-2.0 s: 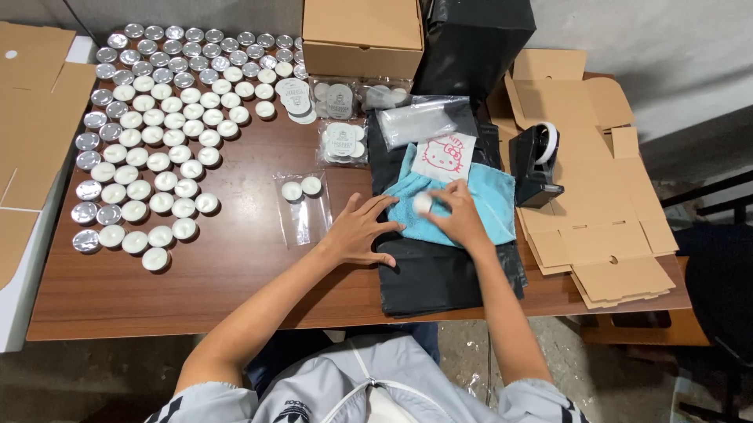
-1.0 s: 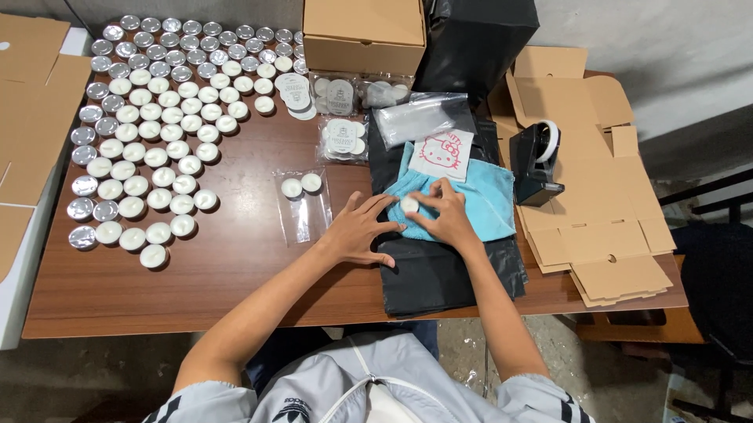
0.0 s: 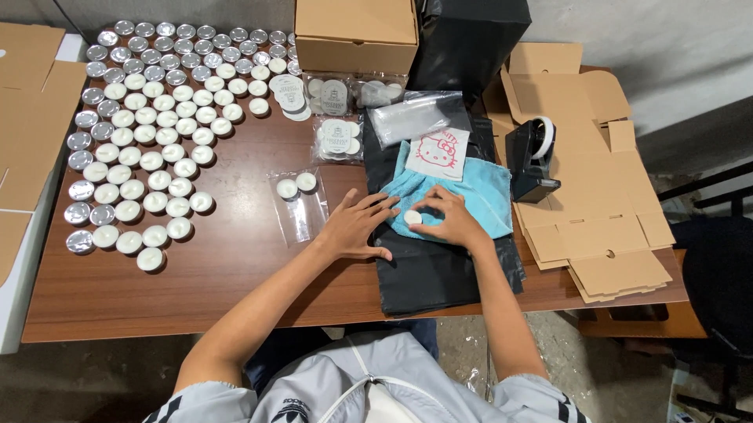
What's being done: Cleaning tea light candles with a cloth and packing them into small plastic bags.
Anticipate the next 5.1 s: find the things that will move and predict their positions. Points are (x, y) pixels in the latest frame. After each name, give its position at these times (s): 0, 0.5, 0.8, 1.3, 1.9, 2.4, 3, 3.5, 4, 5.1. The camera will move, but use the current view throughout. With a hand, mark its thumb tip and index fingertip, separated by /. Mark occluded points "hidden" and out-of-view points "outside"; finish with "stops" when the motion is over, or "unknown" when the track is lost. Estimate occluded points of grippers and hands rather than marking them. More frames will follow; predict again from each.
white tea light candle: (413, 217) (418, 212) (414, 211) (412, 213) (416, 208) (417, 210) (420, 204) (428, 193) (312, 247) (311, 201)
left hand: (395, 261)/(394, 214) (399, 259)/(394, 214) (400, 259)/(395, 214) (399, 257)/(395, 213) (400, 255)/(394, 214) (401, 255)/(395, 213) (400, 253)/(395, 212) (340, 242)/(336, 205) (295, 236)/(289, 234) (289, 237)/(287, 235)
right hand: (409, 228)/(414, 211) (415, 226)/(421, 203) (412, 223)/(420, 216) (409, 223)/(411, 206) (417, 219)/(413, 194) (417, 220)/(418, 203) (420, 216)/(425, 198) (419, 204)/(429, 185) (311, 262)/(308, 240) (305, 251)/(307, 220)

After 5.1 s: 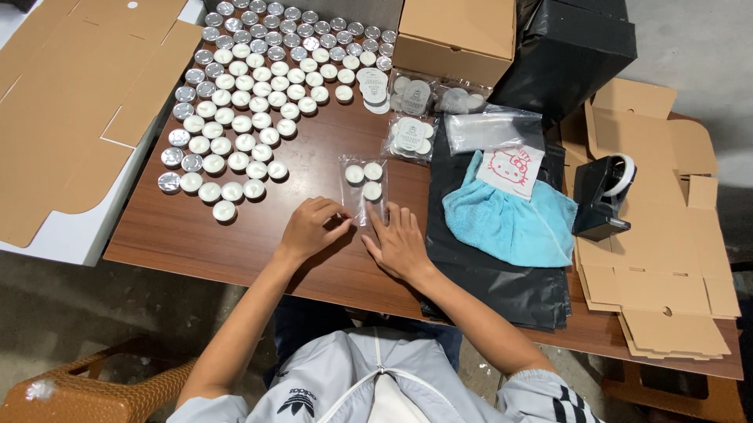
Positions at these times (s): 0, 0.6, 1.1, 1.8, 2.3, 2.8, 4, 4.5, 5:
white tea light candle: (278, 170) (278, 170) (285, 172) (294, 174) (340, 177) (480, 217) (500, 217) (493, 226) (499, 207)
left hand: (351, 218)/(349, 216) (319, 199)/(316, 184) (285, 183)/(295, 170) (299, 184)/(297, 162) (371, 194)/(365, 157) (478, 233)/(483, 193) (471, 236)/(482, 196) stops
right hand: (362, 234)/(369, 205) (376, 241)/(370, 232) (504, 207)/(504, 198) (508, 212)/(510, 204) (506, 214)/(507, 204) (487, 222)/(495, 205) (495, 222)/(503, 209) (486, 235)/(497, 220) (492, 217)/(501, 203)

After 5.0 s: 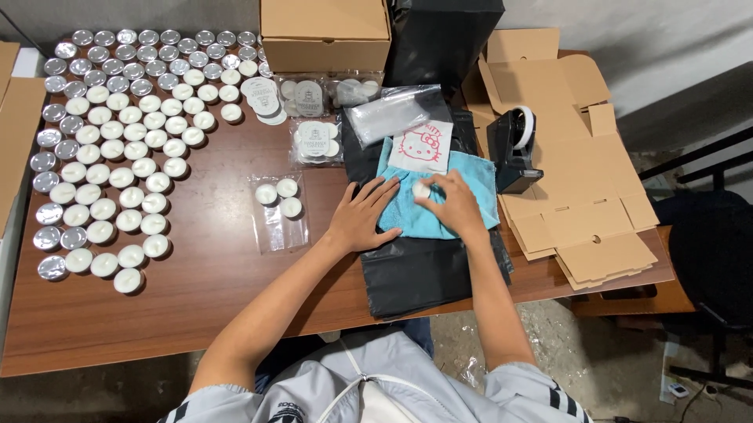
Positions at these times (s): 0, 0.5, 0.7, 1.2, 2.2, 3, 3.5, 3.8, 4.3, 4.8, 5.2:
white tea light candle: (421, 190) (414, 210) (416, 211) (423, 203) (426, 199) (423, 205) (431, 201) (422, 210) (425, 206) (426, 197) (430, 196)
right hand: (416, 203)/(422, 186) (412, 224)/(413, 204) (414, 223)/(416, 204) (420, 214)/(425, 194) (423, 203)/(427, 198) (415, 215)/(420, 196) (426, 209)/(429, 194) (420, 221)/(419, 203) (420, 215)/(420, 196) (418, 206)/(425, 189) (423, 208)/(431, 187)

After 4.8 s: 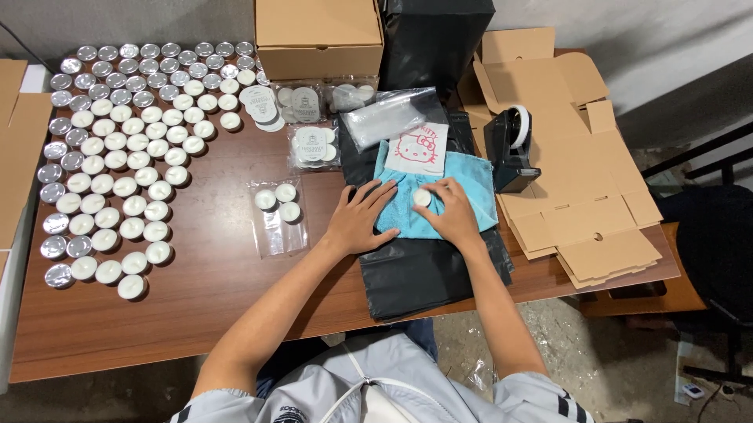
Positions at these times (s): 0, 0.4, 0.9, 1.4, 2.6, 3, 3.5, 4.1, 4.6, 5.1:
white tea light candle: (422, 197) (425, 197) (423, 198) (416, 204) (418, 206) (417, 202) (418, 205) (422, 202) (417, 208) (415, 214)
right hand: (414, 207)/(421, 190) (419, 208)/(427, 188) (418, 208)/(420, 190) (410, 214)/(413, 196) (412, 212)/(414, 198) (413, 210)/(415, 197) (413, 214)/(413, 198) (418, 208)/(417, 194) (409, 217)/(413, 200) (410, 221)/(409, 203)

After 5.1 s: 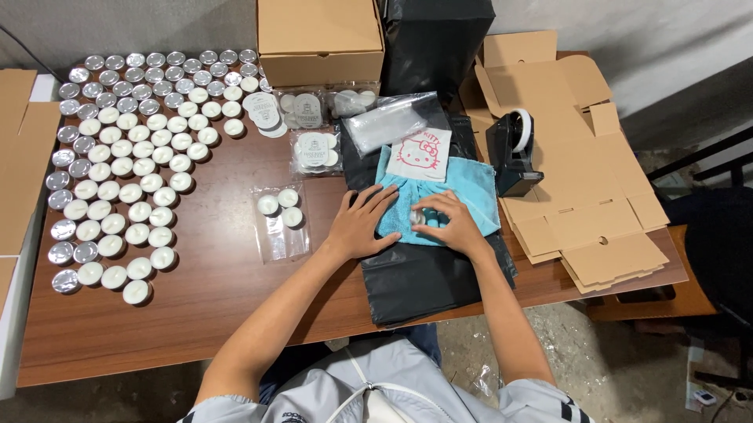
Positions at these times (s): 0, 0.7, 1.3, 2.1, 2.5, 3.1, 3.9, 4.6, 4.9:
white tea light candle: (416, 219) (417, 217) (428, 205) (426, 207) (421, 207) (306, 280) (270, 246) (256, 232) (256, 232)
left hand: (399, 234)/(396, 195) (399, 234)/(397, 195) (398, 234)/(397, 195) (398, 233)/(397, 195) (399, 231)/(399, 192) (268, 269)/(259, 255) (265, 258)/(260, 248) (264, 260)/(262, 249) (256, 243)/(251, 237)
right hand: (412, 226)/(411, 208) (411, 228)/(410, 210) (423, 216)/(425, 188) (421, 221)/(429, 199) (421, 218)/(424, 200) (316, 291)/(309, 270) (287, 258)/(294, 259) (283, 273)/(279, 255) (293, 193)/(295, 188)

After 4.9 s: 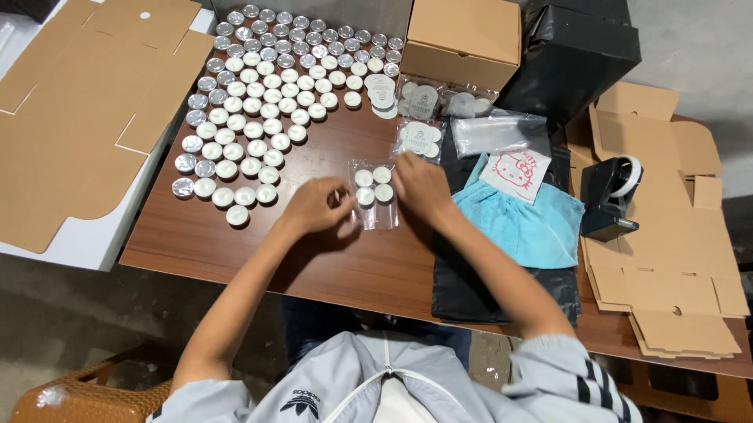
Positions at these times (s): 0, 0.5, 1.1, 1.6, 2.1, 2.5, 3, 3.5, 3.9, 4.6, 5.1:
white printed paper label: hidden (380, 99) (408, 109) (390, 194) (385, 242) (378, 228) (373, 196) (373, 190) (372, 182) stops
left hand: (355, 205)/(350, 199) (357, 197)/(349, 196) (342, 170)/(340, 155) (387, 202)/(388, 201) (360, 224)/(356, 219) (361, 229)/(357, 220) (359, 219)/(359, 215) stops
right hand: (396, 172)/(399, 167) (376, 112)/(384, 110) (402, 108)/(401, 106) (404, 202)/(399, 199) (401, 249)/(396, 249) (394, 245)/(389, 243) (389, 208)/(377, 206) (377, 209)/(383, 196) (382, 206)/(375, 196) (376, 204)/(376, 190) (369, 210)/(376, 194)

